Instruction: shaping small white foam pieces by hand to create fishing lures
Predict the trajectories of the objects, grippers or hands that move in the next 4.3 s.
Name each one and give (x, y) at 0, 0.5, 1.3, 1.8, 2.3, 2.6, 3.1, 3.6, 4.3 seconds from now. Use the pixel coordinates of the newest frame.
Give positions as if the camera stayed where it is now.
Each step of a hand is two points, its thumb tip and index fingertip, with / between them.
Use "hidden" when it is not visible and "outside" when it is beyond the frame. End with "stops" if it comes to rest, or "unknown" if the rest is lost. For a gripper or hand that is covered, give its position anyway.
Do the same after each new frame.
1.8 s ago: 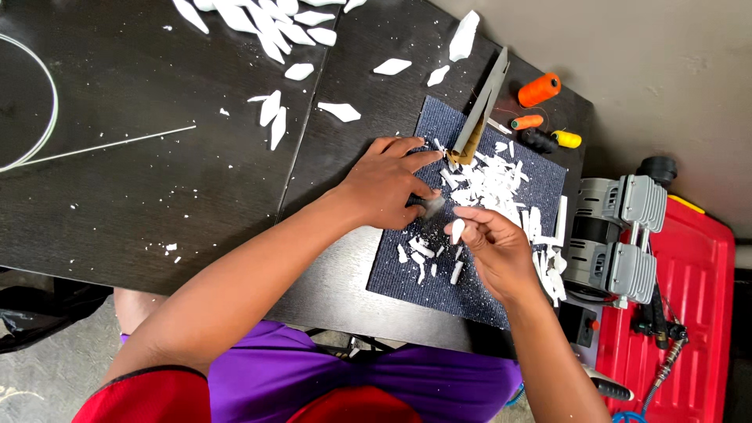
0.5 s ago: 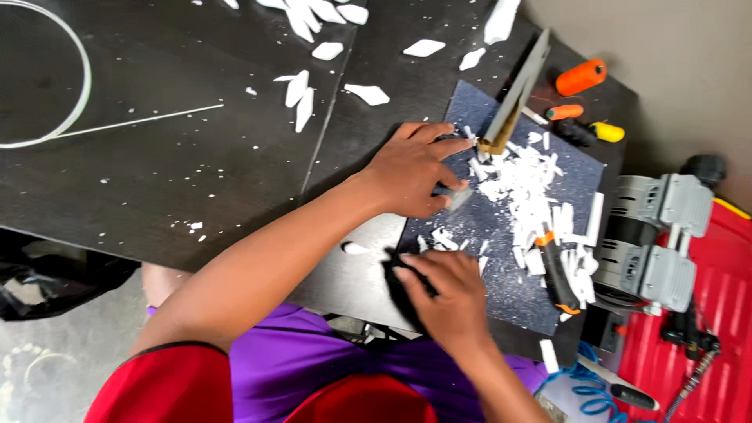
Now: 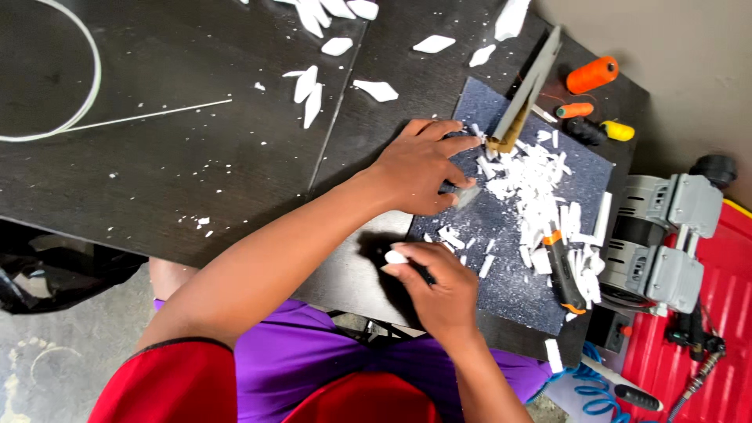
small white teardrop foam piece: (396, 256) (443, 261) (460, 256) (478, 210) (474, 192) hidden hidden hidden hidden
right hand: (389, 264)/(399, 248) (439, 276)/(452, 253) (467, 269)/(471, 241) (484, 216)/(488, 203) (488, 194)/(478, 188) (488, 196)/(469, 196) (490, 200)/(473, 196) (493, 199)/(469, 196) (479, 201)/(467, 204)

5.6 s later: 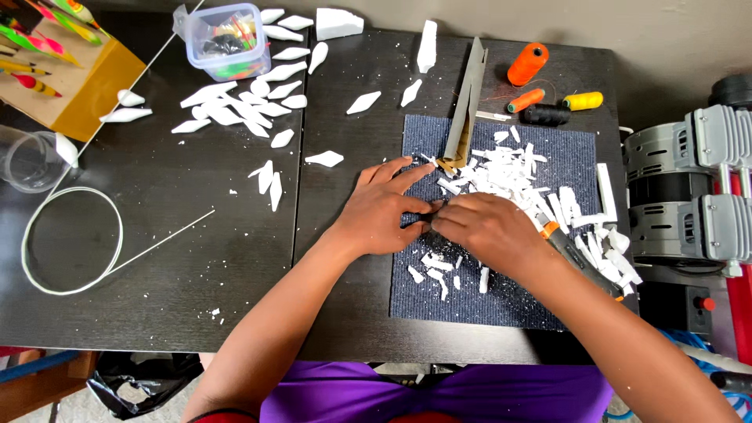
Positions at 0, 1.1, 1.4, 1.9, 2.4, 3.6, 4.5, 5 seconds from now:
right hand: (450, 223)/(437, 227) (457, 212)/(447, 215) (456, 213)/(447, 216) (457, 211)/(447, 213) (456, 212)/(447, 213) (458, 212)/(450, 214) (451, 224)/(442, 227) (453, 223)/(446, 225)

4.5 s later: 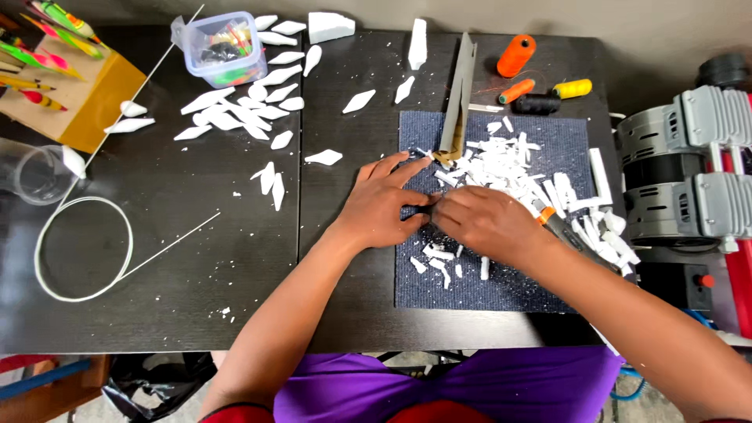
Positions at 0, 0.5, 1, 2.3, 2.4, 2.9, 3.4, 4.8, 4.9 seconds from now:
small white teardrop foam piece: hidden hidden hidden hidden hidden (458, 198) (461, 213) stops
right hand: (450, 214)/(441, 217) (452, 213)/(446, 215) (454, 210)/(442, 210) (456, 204)/(448, 207) (450, 211)/(445, 212) (468, 195)/(455, 183) (471, 208)/(456, 196) (469, 214)/(457, 202) (469, 215)/(458, 203)

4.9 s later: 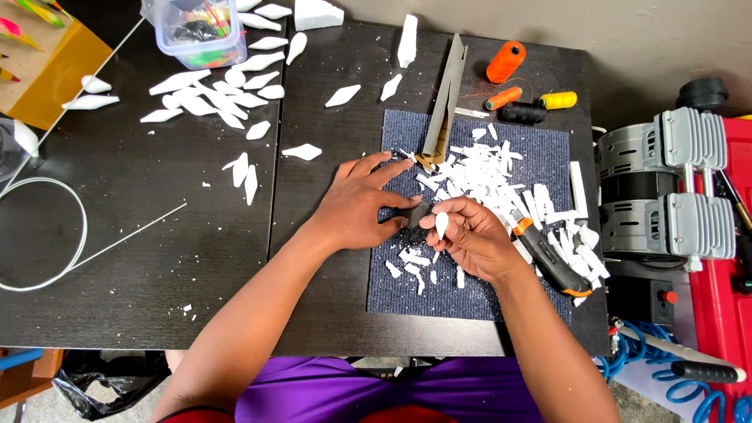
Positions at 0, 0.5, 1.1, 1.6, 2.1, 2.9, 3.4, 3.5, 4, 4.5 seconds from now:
small white teardrop foam piece: (442, 223) (441, 226) (439, 231) (437, 233) (436, 237) (445, 244) (444, 225) (440, 219) (413, 217) (420, 209)
right hand: (448, 224)/(437, 210) (449, 231)/(443, 213) (450, 236)/(442, 218) (446, 242)/(445, 224) (444, 242)/(445, 228) (446, 249)/(449, 235) (449, 237)/(450, 220) (446, 231)/(448, 217) (418, 224)/(417, 216) (426, 214)/(422, 211)

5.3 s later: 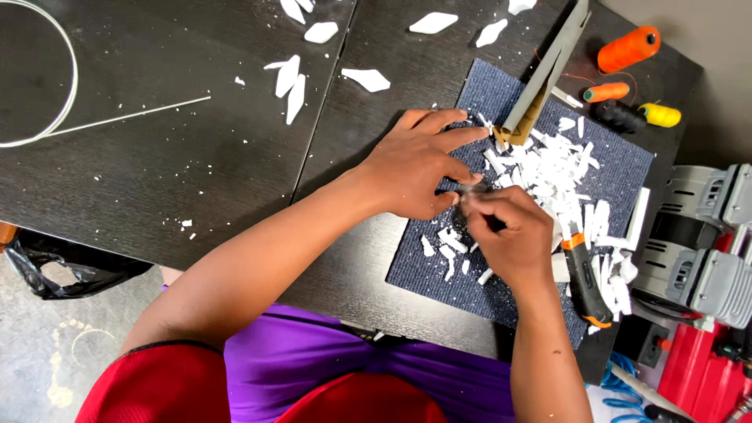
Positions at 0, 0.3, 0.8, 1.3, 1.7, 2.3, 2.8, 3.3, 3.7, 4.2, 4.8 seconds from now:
left hand: (454, 198)/(472, 183) (453, 197)/(472, 183) (455, 194)/(474, 181) (453, 198)/(470, 184) (453, 199)/(468, 184) (454, 196)/(470, 183) (374, 205)/(353, 209) (216, 379)/(212, 374) (224, 393)/(245, 384) (302, 349)/(301, 340) (458, 192)/(467, 182)
right hand: (471, 205)/(467, 202) (483, 199)/(480, 198) (490, 198)/(485, 191) (485, 197)/(479, 192) (481, 200)/(478, 194) (478, 197)/(476, 189) (479, 202)/(477, 187) (475, 202)/(468, 186) (478, 199)/(472, 189) (481, 202)/(483, 190) (474, 202)/(476, 195)

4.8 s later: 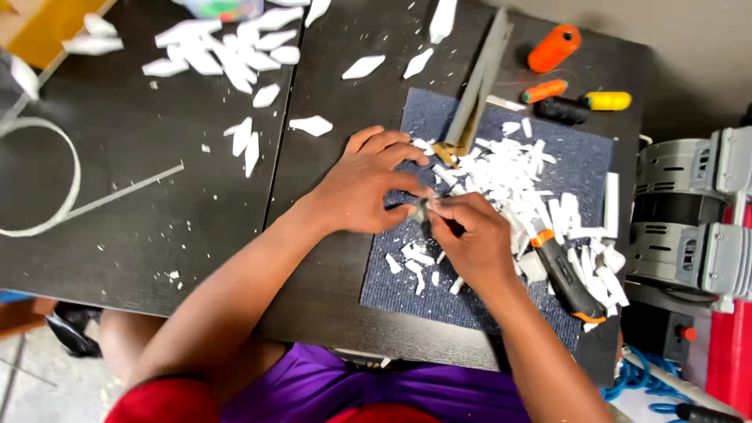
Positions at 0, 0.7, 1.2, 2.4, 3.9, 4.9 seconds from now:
right hand: (433, 214)/(431, 207) (439, 206)/(433, 205) (440, 207)/(436, 202) (431, 215)/(437, 186) stops

